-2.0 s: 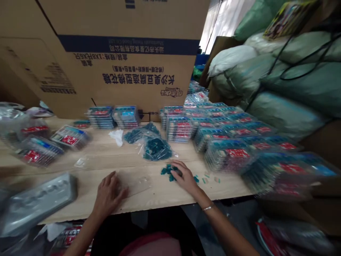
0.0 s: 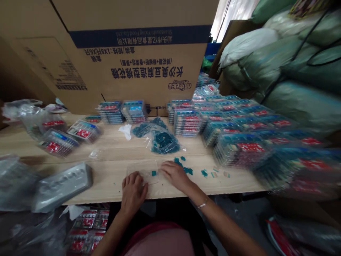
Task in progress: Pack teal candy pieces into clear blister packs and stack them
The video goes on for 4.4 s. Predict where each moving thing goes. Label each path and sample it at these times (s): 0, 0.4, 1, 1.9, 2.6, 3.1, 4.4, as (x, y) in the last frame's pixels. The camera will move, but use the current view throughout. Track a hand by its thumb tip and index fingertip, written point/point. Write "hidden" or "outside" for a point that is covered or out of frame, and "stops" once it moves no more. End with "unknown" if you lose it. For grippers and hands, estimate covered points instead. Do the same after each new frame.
teal candy piece: hidden hidden (174, 184) (164, 190) (149, 186) (150, 173) hidden
left hand: (144, 183)/(143, 180) (169, 179)/(172, 179) (175, 187)/(172, 182) (163, 191)/(162, 196) (146, 187)/(146, 197) (138, 181)/(138, 184) (173, 166)/(176, 162)
right hand: (163, 170)/(161, 173) (177, 180)/(170, 176) (173, 188)/(175, 186) (164, 194)/(163, 188) (152, 184)/(147, 183) (151, 176)/(149, 176) (187, 160)/(181, 158)

